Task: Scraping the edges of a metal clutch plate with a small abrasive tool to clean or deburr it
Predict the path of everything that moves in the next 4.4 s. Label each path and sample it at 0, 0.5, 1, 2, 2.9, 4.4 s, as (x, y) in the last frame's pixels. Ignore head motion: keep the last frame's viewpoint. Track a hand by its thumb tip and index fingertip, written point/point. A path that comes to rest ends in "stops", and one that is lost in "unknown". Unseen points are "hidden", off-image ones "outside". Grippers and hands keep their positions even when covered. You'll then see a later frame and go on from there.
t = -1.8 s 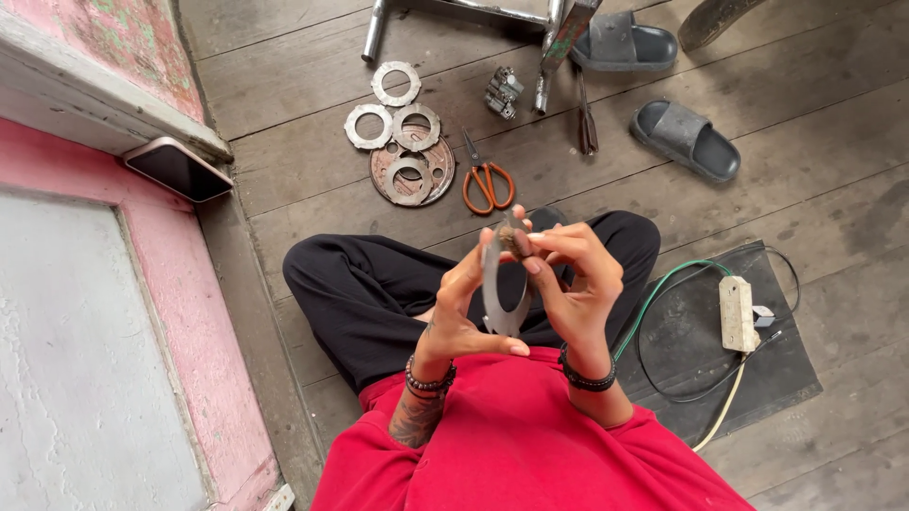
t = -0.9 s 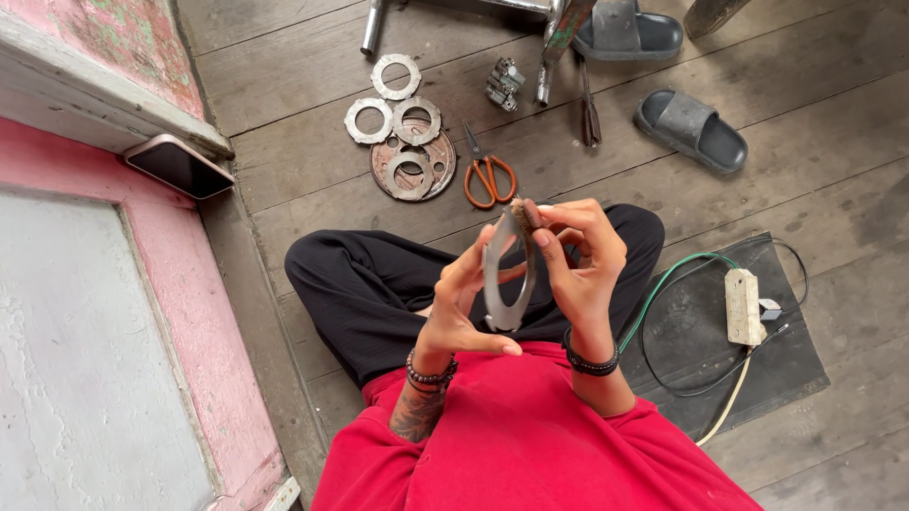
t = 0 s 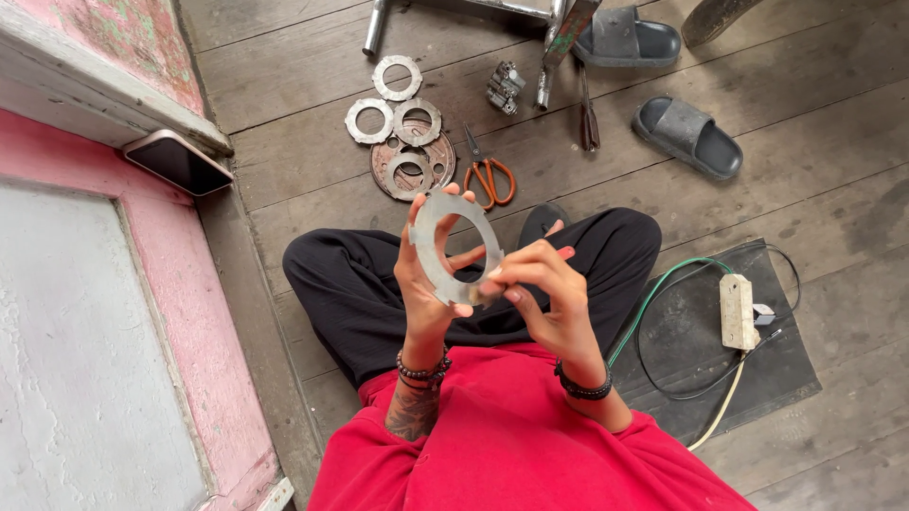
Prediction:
notched steel clutch plate ring: (456, 248) (493, 262) (474, 253) (463, 262) (461, 274) (447, 260)
small red-handled wire brush: (491, 288) (496, 302) (501, 294) (507, 301) (509, 277) (490, 296)
left hand: (476, 315)/(421, 190) (533, 318)/(477, 211) (519, 308)/(445, 204) (497, 334)/(432, 209) (488, 351)/(436, 219) (465, 331)/(416, 206)
right hand: (502, 284)/(490, 277) (507, 295)/(493, 283) (509, 298)/(504, 285) (510, 310)/(509, 295) (509, 285)/(511, 268) (494, 307)/(494, 294)

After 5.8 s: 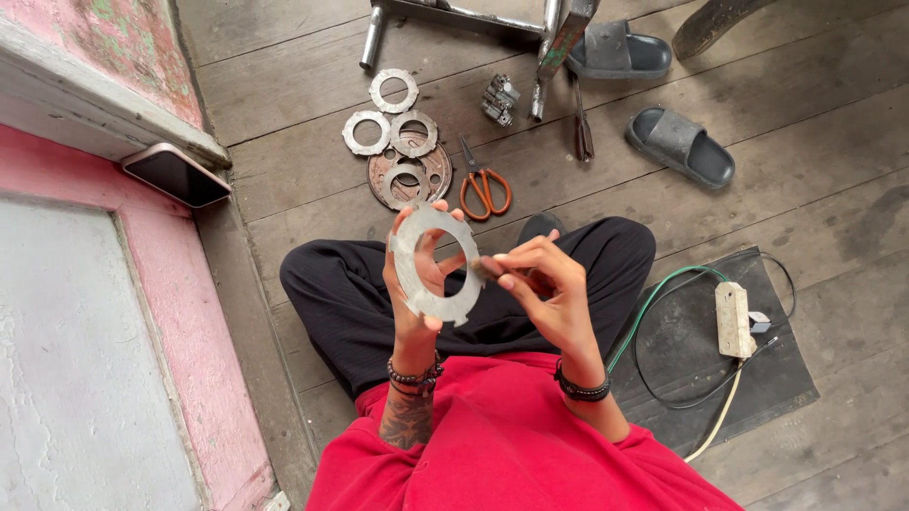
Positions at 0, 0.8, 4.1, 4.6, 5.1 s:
notched steel clutch plate ring: (438, 264) (456, 260) (439, 303) (445, 301) (448, 301)
small red-handled wire brush: (493, 267) (490, 293) (493, 264) (498, 266) (500, 268)
smartphone in a pink case: (176, 176) (176, 176) hidden (188, 219) (175, 229)
left hand: (444, 335)/(410, 206) (472, 325)/(431, 202) unknown
right hand: (499, 275)/(496, 262) (494, 299)/(493, 286) (463, 275)/(462, 279) stops

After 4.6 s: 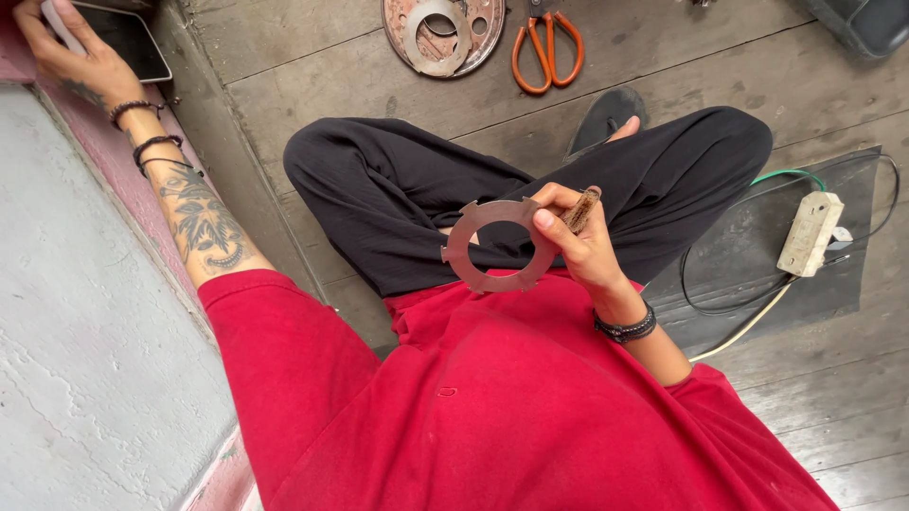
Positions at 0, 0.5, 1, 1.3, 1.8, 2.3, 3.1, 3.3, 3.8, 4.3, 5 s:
notched steel clutch plate ring: (500, 246) (503, 244) (503, 244) (504, 248) (537, 253) (569, 241) (599, 198) (566, 214) (498, 154) (522, 186) (571, 249)
small red-handled wire brush: (581, 209) (582, 210) (589, 212) (592, 215) (630, 231) (662, 225) (715, 190) (674, 194) (538, 295) (636, 147) (650, 174)
left hand: outside (30, 26)/(17, 20) (30, 25)/(13, 22) outside outside unknown
right hand: (535, 216)/(531, 219) (538, 215)/(533, 219) (548, 210)/(539, 222) (553, 213)/(541, 224) (590, 221)/(577, 232) (626, 214)/(609, 223) (670, 177)/(660, 178) (644, 180)/(618, 171) (508, 325)/(499, 308) (656, 215)/(658, 164) (688, 193)/(675, 172)

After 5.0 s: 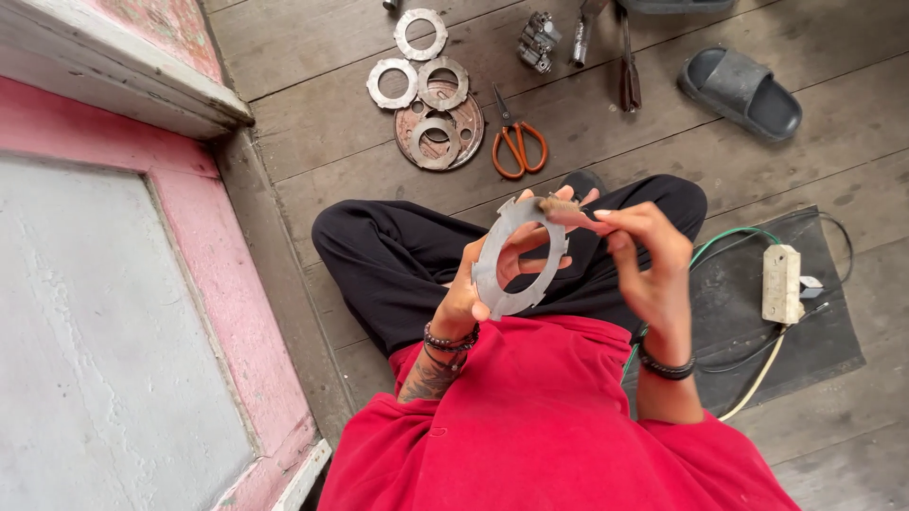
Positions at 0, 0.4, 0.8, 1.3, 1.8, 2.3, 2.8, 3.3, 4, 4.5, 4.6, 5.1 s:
notched steel clutch plate ring: (520, 257) (546, 265) (546, 277) (514, 246) (518, 244) (488, 231) (467, 228) (466, 223) (507, 234) (518, 245) (522, 247) (525, 250)
small red-handled wire brush: (579, 219) (584, 242) (598, 225) (608, 176) (545, 218) (540, 226) (534, 228) (539, 256) (530, 279) (542, 243) (546, 241) (557, 231)
left hand: (481, 322)/(533, 186) (493, 324)/(567, 213) (494, 340)/(572, 231) (485, 304)/(520, 196) (525, 324)/(511, 191) (494, 310)/(475, 171) (455, 306)/(437, 164) (463, 292)/(440, 165) (502, 319)/(501, 169) (502, 329)/(524, 179) (504, 331)/(526, 181) (504, 329)/(532, 180)
right hand: (609, 229)/(595, 214) (607, 235)/(621, 212) (597, 240)/(623, 211) (626, 227)/(635, 187) (557, 261)/(560, 231) (554, 262)/(552, 234) (554, 265)/(545, 240) (565, 287)/(559, 271) (562, 298)/(551, 285) (571, 275)/(560, 262) (575, 268)/(567, 251) (584, 265)/(573, 249)

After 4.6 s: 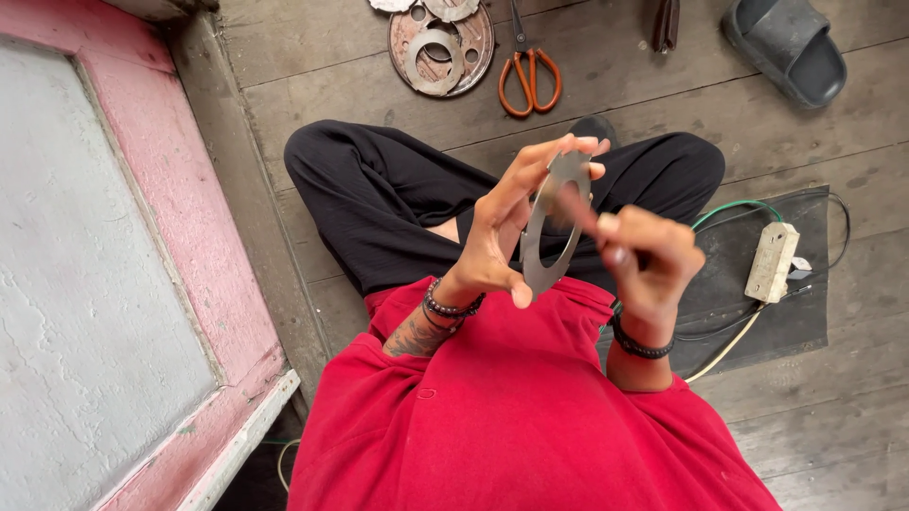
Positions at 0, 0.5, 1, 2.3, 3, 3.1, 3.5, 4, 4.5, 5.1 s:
notched steel clutch plate ring: (555, 221) (559, 226) (571, 237) (544, 215) (513, 207) (510, 198) (503, 183) (521, 185) (546, 209) (552, 214)
small red-handled wire brush: (577, 210) (590, 199) (617, 207) (588, 187) (586, 198) (566, 222) (567, 227) (546, 255) (558, 235) (552, 259)
left hand: (520, 318)/(573, 137) (521, 317)/(582, 138) (514, 266)/(612, 183) (508, 279)/(557, 140) (479, 282)/(510, 129) (477, 281)/(497, 127) (485, 260)/(478, 110) (512, 275)/(501, 117) (537, 294)/(541, 136) (524, 299)/(559, 152)
right hand: (605, 248)/(598, 226) (614, 245)/(604, 223) (651, 197)/(667, 186) (613, 203)/(622, 193) (608, 221)/(614, 212) (601, 233)/(608, 223) (595, 242)/(598, 224) (578, 257)/(582, 240) (589, 235)/(592, 224) (593, 249)/(595, 237)

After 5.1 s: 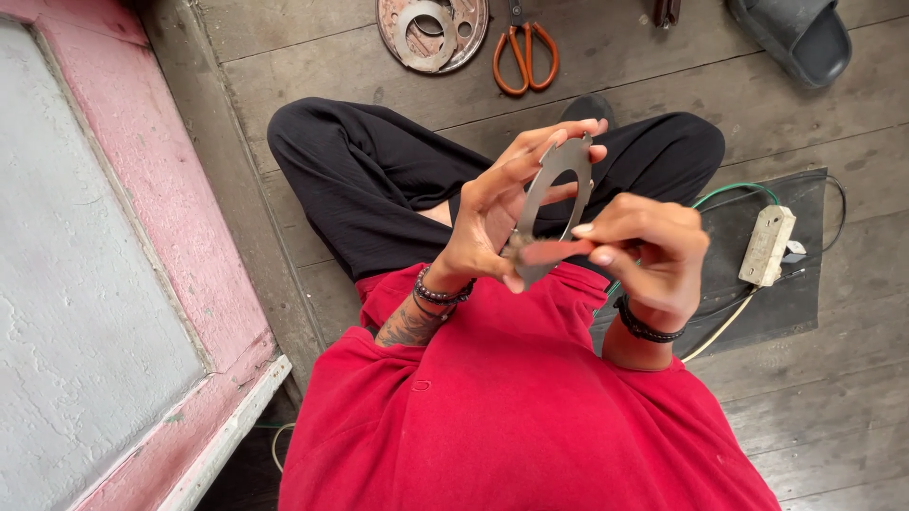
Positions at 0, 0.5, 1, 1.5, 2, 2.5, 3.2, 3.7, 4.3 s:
notched steel clutch plate ring: (554, 207) (572, 220) (557, 216) (543, 204) (503, 164) (464, 165) (492, 219) (500, 221) (515, 234)
small red-handled wire brush: (551, 251) (607, 165) (594, 168) (540, 248) (529, 236) (503, 240) (551, 167) (552, 175) (595, 175)
left hand: (523, 295)/(563, 142) (559, 304)/(577, 159) (526, 283)/(574, 155) (509, 277)/(566, 150) (500, 244)/(496, 88) (437, 247)/(453, 87) (466, 301)/(484, 151) (462, 300)/(505, 151) (473, 312)/(547, 173)
right hand: (593, 242)/(595, 229) (609, 205)/(620, 195) (596, 214)/(607, 200) (573, 255)/(582, 239) (556, 263)/(560, 255) (543, 263)/(542, 249) (563, 207)/(570, 198) (569, 204)/(582, 190) (615, 172)/(629, 161)

